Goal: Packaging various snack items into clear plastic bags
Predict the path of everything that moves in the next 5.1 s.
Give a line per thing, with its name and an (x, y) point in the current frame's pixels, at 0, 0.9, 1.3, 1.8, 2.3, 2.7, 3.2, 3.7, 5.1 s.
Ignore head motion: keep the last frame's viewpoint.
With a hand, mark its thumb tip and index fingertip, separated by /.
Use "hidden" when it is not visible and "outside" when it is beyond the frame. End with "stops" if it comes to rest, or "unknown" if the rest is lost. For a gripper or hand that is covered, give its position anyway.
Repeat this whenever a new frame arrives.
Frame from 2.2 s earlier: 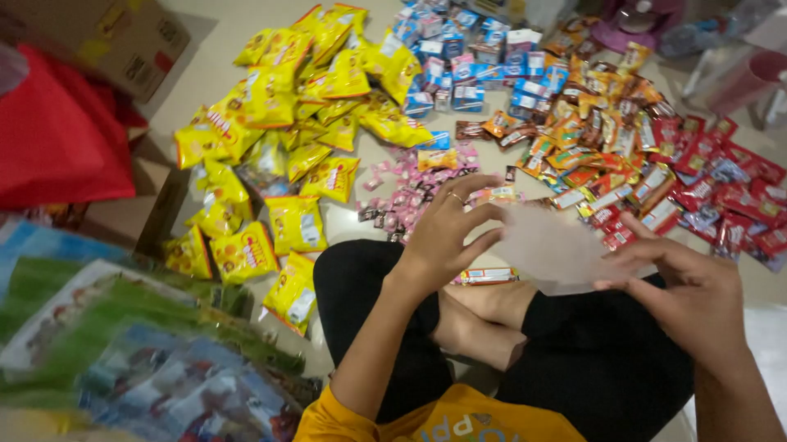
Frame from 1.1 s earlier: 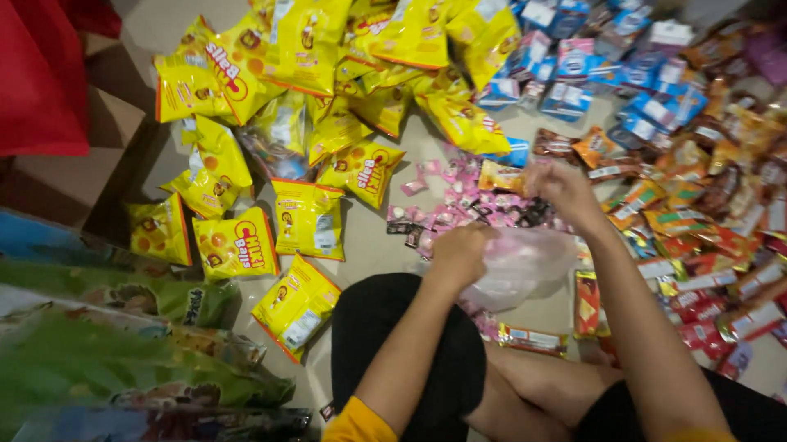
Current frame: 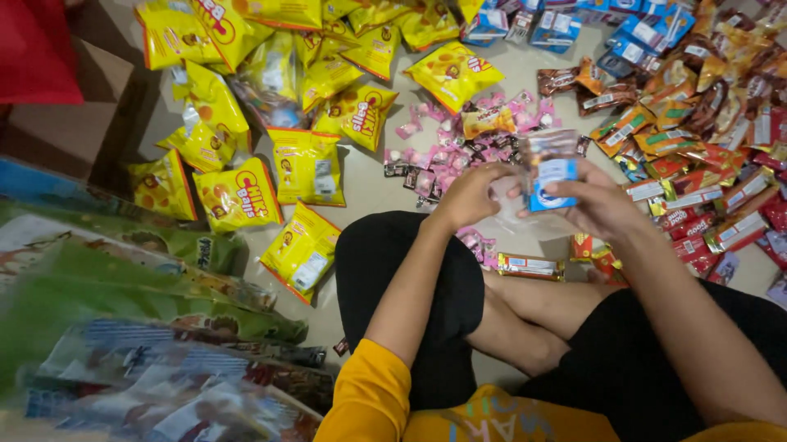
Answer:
clear plastic bag: (529, 211) (518, 216) (521, 211) (532, 196) (531, 203) (529, 205) (516, 210) (513, 207) (526, 202)
blue milk carton: (551, 174) (511, 193) (518, 194) stops
orange snack packet: hidden hidden hidden hidden (679, 111) (649, 102) (515, 190) (507, 205) (507, 205)
left hand: (494, 203)/(516, 175) (481, 206)/(512, 174) (482, 199)/(511, 165) (485, 196)/(516, 159) (486, 196)/(515, 159) (486, 197)/(512, 161) (493, 199)/(512, 159) (510, 208)/(508, 156) (494, 204)/(512, 158)
right hand: (541, 192)/(535, 161) (526, 208)/(516, 181) (530, 185)/(520, 164) (610, 141)/(610, 126) (725, 103)/(683, 78) (681, 120)/(672, 124) (531, 201)/(532, 190) (519, 207)/(531, 191) (641, 153)/(637, 144)

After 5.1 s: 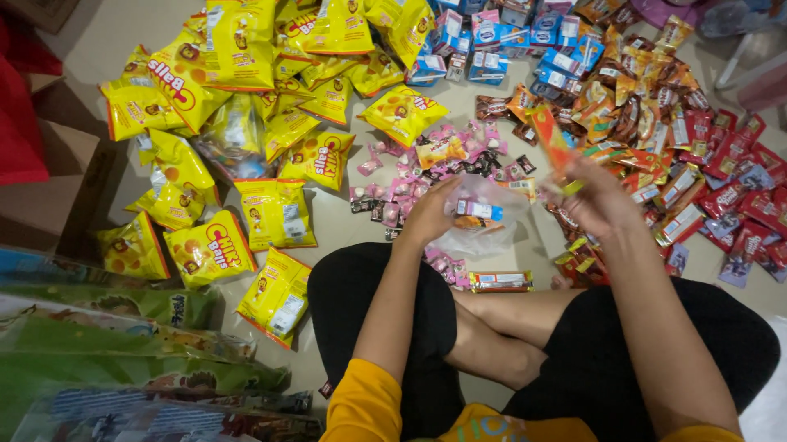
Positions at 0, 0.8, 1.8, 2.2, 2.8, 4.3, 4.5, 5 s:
red-orange wafer bar: (553, 145) (475, 200) (481, 199) (481, 199) (481, 199) hidden hidden hidden
red and purple cookie packet: hidden hidden hidden (698, 198) (555, 139) (476, 201) stops
small pink wrapped candies: hidden hidden hidden hidden hidden (533, 180) (533, 178) (557, 144)
left hand: (453, 224)/(463, 180) (450, 222)/(471, 182) (441, 216)/(470, 177) stops
right hand: (565, 163)/(562, 156) (496, 207)/(490, 200) (639, 232)/(666, 216) (664, 213)/(696, 205) (568, 140)/(573, 140) (528, 184)/(526, 175) (525, 183)/(529, 174) (561, 149)/(545, 133)

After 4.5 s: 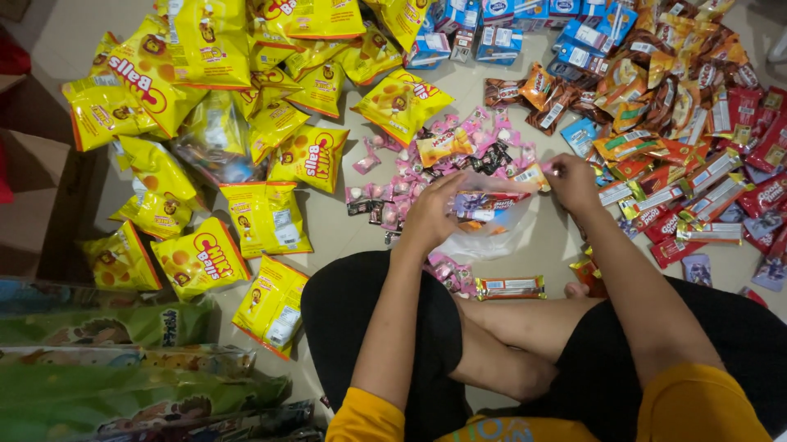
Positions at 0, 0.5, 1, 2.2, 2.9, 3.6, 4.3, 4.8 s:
clear plastic bag: (488, 221) (488, 217) (485, 226) (484, 220) (476, 226) (477, 239) (476, 239) (478, 230)
small pink wrapped candies: (550, 169) (581, 144) (486, 185) (475, 209) hidden hidden hidden hidden
yellow Chiki Balls bag: (403, 104) (403, 104) (403, 104) (403, 104) (406, 110) (484, 198) (474, 210) (480, 203)
left hand: (446, 220)/(466, 178) (444, 219)/(465, 180) (445, 223)/(469, 182) (460, 207)/(457, 177) (405, 110)/(400, 127) (459, 209)/(466, 171) (492, 236)/(437, 160) (441, 211)/(435, 207)
right hand: (541, 174)/(545, 165) (586, 152)/(567, 131) (492, 186)/(488, 183) (529, 212)/(517, 186) (525, 220)/(517, 193) (511, 217)/(508, 193) (522, 223)/(509, 189) (521, 224)/(516, 194)

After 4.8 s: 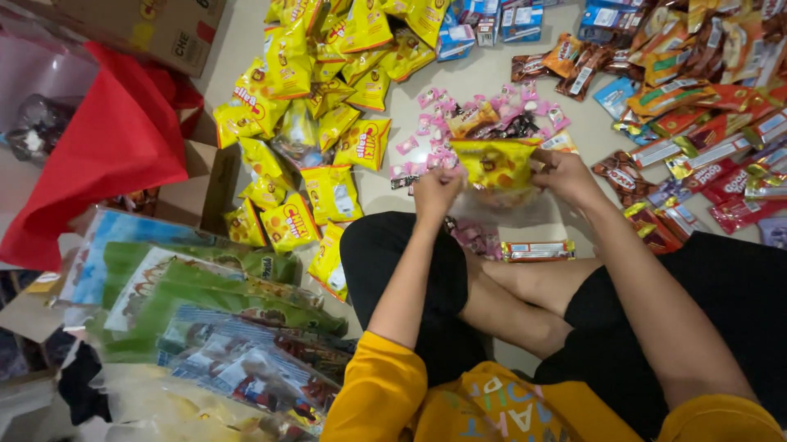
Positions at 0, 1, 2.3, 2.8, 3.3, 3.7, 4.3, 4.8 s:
clear plastic bag: (494, 190) (493, 88) outside outside outside hidden hidden hidden
yellow Chiki Balls bag: (496, 166) (460, 136) outside outside outside hidden hidden hidden
left hand: (461, 176)/(458, 173) (406, 68)/(423, 50) outside outside outside (373, 327)/(370, 308) (418, 278)/(412, 261) (409, 277)/(404, 262)
right hand: (530, 180)/(528, 153) (493, 138)/(542, 101) unknown

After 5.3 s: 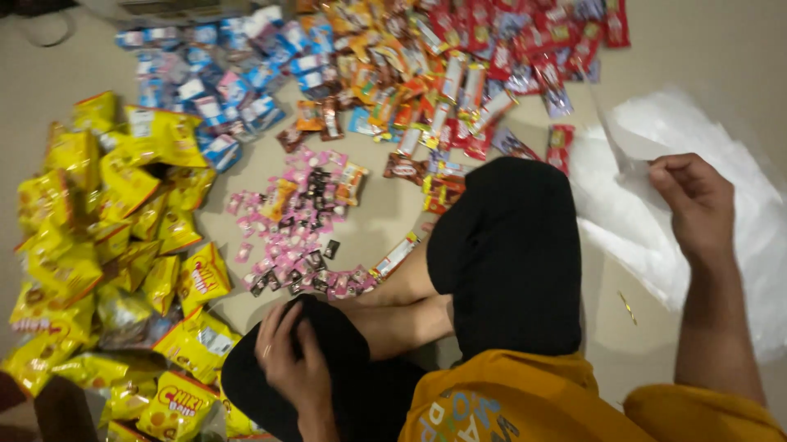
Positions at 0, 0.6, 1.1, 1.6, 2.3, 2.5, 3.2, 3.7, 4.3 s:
clear plastic bag: (630, 141) (548, 239) (369, 233) (312, 290) (371, 295) (359, 291) (299, 224) (300, 192) (292, 189)
left hand: (301, 323)/(297, 308) (506, 267)/(502, 269) (322, 287)/(310, 312) (336, 330)/(295, 334) (349, 321)/(339, 315) (311, 320)/(309, 280) (318, 293)/(301, 252) (300, 245)/(300, 204) (301, 241)/(296, 198)
right hand: (651, 174)/(652, 172) (587, 266)/(569, 267) (376, 307)/(372, 294) (365, 330)/(341, 309) (367, 327)/(347, 318) (382, 283)/(345, 261) (380, 228)/(362, 240) (325, 101)/(320, 91) (304, 108)/(300, 92)

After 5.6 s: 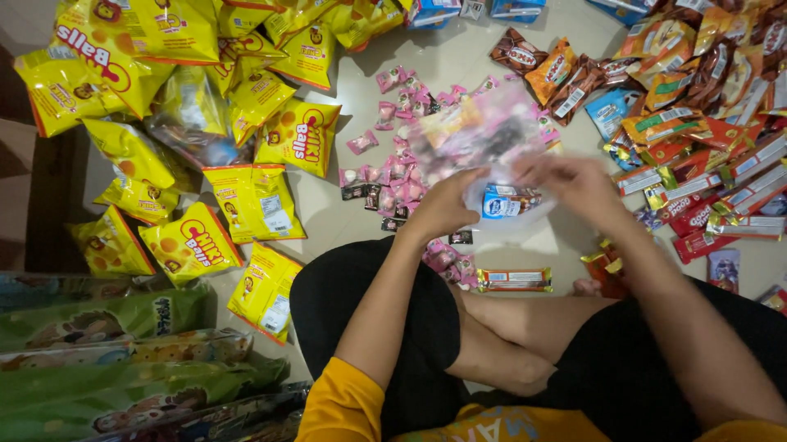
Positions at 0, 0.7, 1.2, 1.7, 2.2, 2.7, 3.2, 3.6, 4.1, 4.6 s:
clear plastic bag: (486, 153) (497, 157) (492, 156) (479, 159) (491, 166) (497, 162) (495, 160) (506, 168) (511, 155) (522, 169)
brown snack packet: (574, 90) (604, 92) (599, 146) (509, 198) (517, 193) stops
red-orange wafer bar: hidden hidden hidden hidden hidden (643, 178) (622, 158) (592, 141) (522, 217) (535, 217)
left hand: (473, 223)/(490, 172) (474, 219)/(493, 173) (471, 219)/(488, 175) (480, 226)/(492, 173) (478, 229)/(490, 174) (473, 232)/(487, 179) (476, 232)/(495, 171) (484, 230)/(506, 173) (484, 228)/(499, 175) (488, 235)/(510, 174)
right hand: (535, 181)/(517, 165) (593, 108)/(611, 101) (603, 152)/(600, 131) (521, 201)/(519, 198) (639, 166)/(639, 150) (646, 164)/(656, 161) (634, 183)/(635, 170) (582, 181)/(588, 151) (538, 213)/(532, 204) (713, 189)/outside

